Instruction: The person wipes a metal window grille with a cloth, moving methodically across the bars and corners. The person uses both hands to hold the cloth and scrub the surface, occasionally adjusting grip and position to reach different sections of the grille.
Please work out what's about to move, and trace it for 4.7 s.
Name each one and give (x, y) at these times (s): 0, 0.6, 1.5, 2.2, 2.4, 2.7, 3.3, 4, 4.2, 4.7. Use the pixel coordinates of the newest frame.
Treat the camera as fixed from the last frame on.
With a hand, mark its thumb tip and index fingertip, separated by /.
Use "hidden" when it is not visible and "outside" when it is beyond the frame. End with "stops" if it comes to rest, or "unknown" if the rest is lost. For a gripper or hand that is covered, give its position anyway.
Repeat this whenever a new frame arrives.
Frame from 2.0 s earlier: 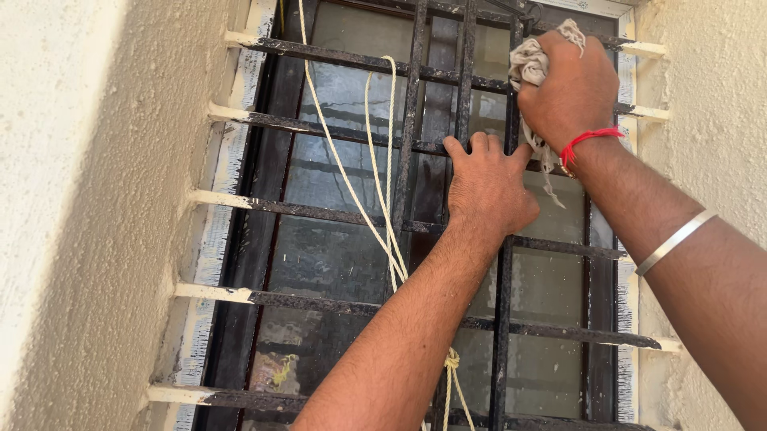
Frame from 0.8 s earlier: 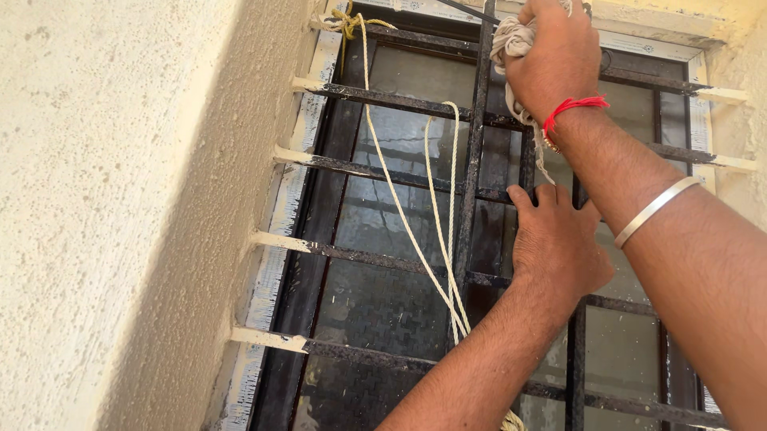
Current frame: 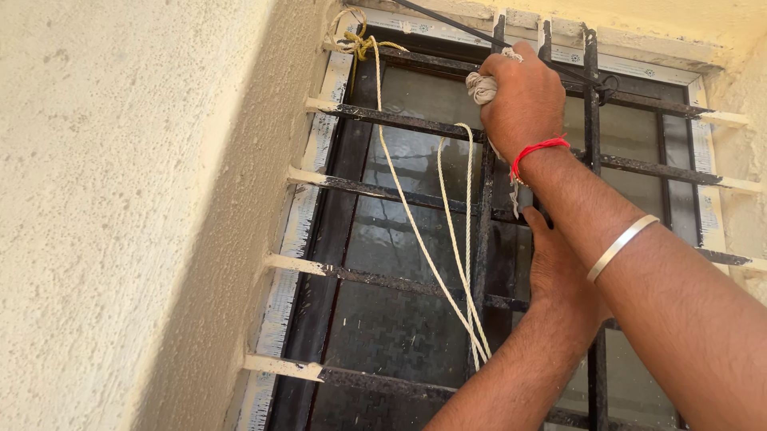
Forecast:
gray cleaning cloth: (483, 89) (549, 98) (550, 141) (522, 154) (545, 125) (545, 153) (595, 189) (592, 139) (592, 171) (585, 163)
left hand: (639, 281)/(610, 209) (606, 276)/(599, 227) (600, 276)/(591, 229) (600, 278)/(594, 227) (600, 275)/(594, 227) (599, 277)/(592, 224) (599, 282)/(578, 236) (597, 279)/(593, 235) (601, 280)/(594, 219) (614, 275)/(587, 214)
right hand: (483, 91)/(483, 79) (543, 102)/(551, 88) (553, 151)/(535, 134) (538, 167)/(524, 144) (552, 144)/(540, 118) (554, 161)/(532, 142) (581, 192)/(576, 174) (578, 139)/(586, 126) (584, 179)/(583, 157) (575, 166)/(576, 151)

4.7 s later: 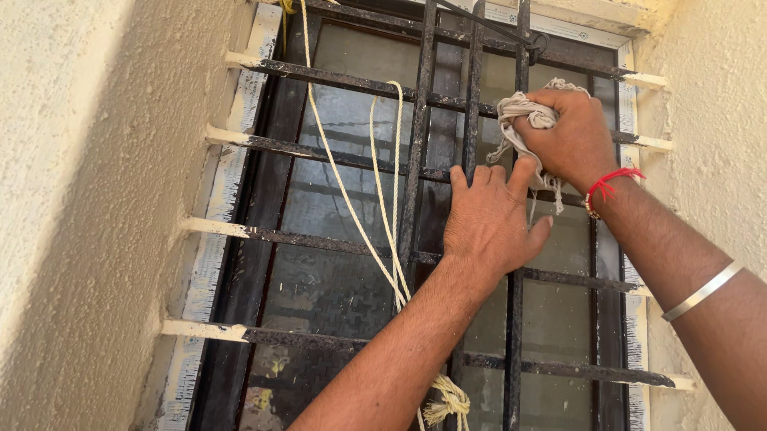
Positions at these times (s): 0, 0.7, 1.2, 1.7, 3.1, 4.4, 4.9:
gray cleaning cloth: (525, 117) (495, 116) (504, 110) (523, 108) (453, 100) (573, 150) (622, 186)
left hand: (544, 224)/(524, 167) (516, 184)/(493, 132) (502, 187)/(486, 135) (499, 192)/(485, 141) (493, 195)/(481, 157) (501, 191)/(450, 175) (504, 183)/(452, 167)
right hand: (516, 120)/(518, 105) (497, 124)/(494, 105) (508, 111)/(511, 102) (520, 103)/(532, 86) (460, 101)/(463, 83) (571, 146)/(569, 119) (631, 200)/(611, 179)

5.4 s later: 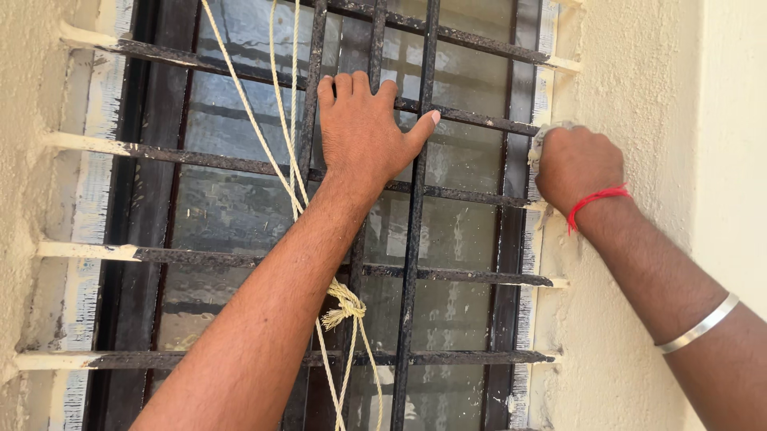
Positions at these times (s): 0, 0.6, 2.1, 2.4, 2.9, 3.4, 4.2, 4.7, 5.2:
gray cleaning cloth: (545, 139) (495, 194) (526, 269) (480, 278) (521, 315) (460, 310) (448, 320) (505, 326) (445, 424)
left hand: (432, 117)/(383, 94) (429, 114)/(377, 90) (450, 295)/(434, 275) (443, 292)/(434, 276) (443, 298)/(430, 271) (437, 296)/(428, 272) (432, 305)/(428, 274) (422, 310)/(429, 275) (423, 313)/(431, 279)
right hand: (551, 172)/(555, 163) (514, 218)/(508, 189) (527, 295)/(519, 257) (492, 322)/(480, 269) (516, 334)/(513, 298) (470, 339)/(458, 303) (449, 333)/(453, 325) (514, 325)/(527, 326) outside/(445, 413)

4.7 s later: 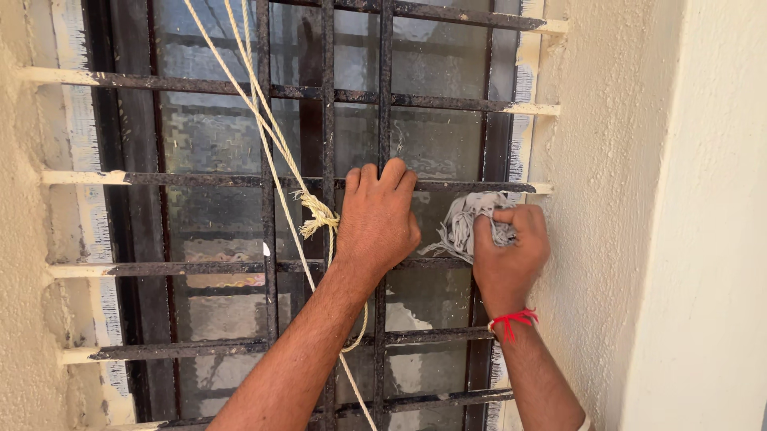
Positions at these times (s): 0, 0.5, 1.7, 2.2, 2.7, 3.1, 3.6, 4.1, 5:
gray cleaning cloth: (475, 223) (418, 299) (411, 306) (469, 282) (466, 293) (442, 346) (474, 348) (475, 354) (437, 382)
left hand: (399, 210)/(407, 178) (400, 212)/(409, 182) (399, 220)/(405, 188) (395, 223)/(404, 191) (393, 226)/(401, 197) (390, 226)/(398, 199) (389, 229)/(396, 199) (388, 230)/(395, 199) (385, 272)/(388, 231)
right hand: (483, 221)/(494, 222) (413, 320)/(418, 292) (417, 315)/(418, 301) (443, 294)/(456, 264) (460, 309)/(455, 276) (434, 350)/(429, 317) (465, 353)/(464, 318) (466, 358)/(466, 325) (440, 399)/(435, 361)

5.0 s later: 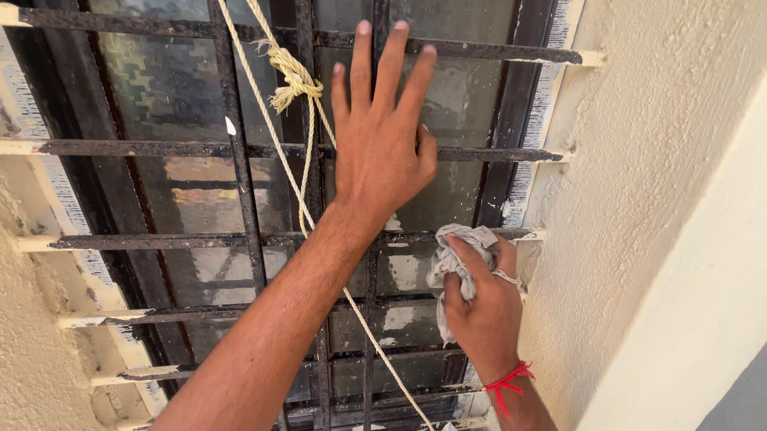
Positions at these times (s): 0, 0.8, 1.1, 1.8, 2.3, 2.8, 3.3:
gray cleaning cloth: (460, 257) (440, 340) (427, 315) (453, 286) (448, 275) (414, 299) (378, 369)
left hand: (414, 127)/(423, 66) (388, 379)/(383, 342) (369, 405)/(365, 366) (370, 420)/(367, 378) (369, 423)/(368, 380) (369, 427)/(367, 382) (376, 425)/(353, 378)
right hand: (461, 274)/(462, 236) (442, 354)/(442, 316) (430, 339)/(439, 303) (458, 286)/(466, 255) (452, 289)/(442, 262) (405, 307)/(404, 281) (383, 374)/(366, 346)

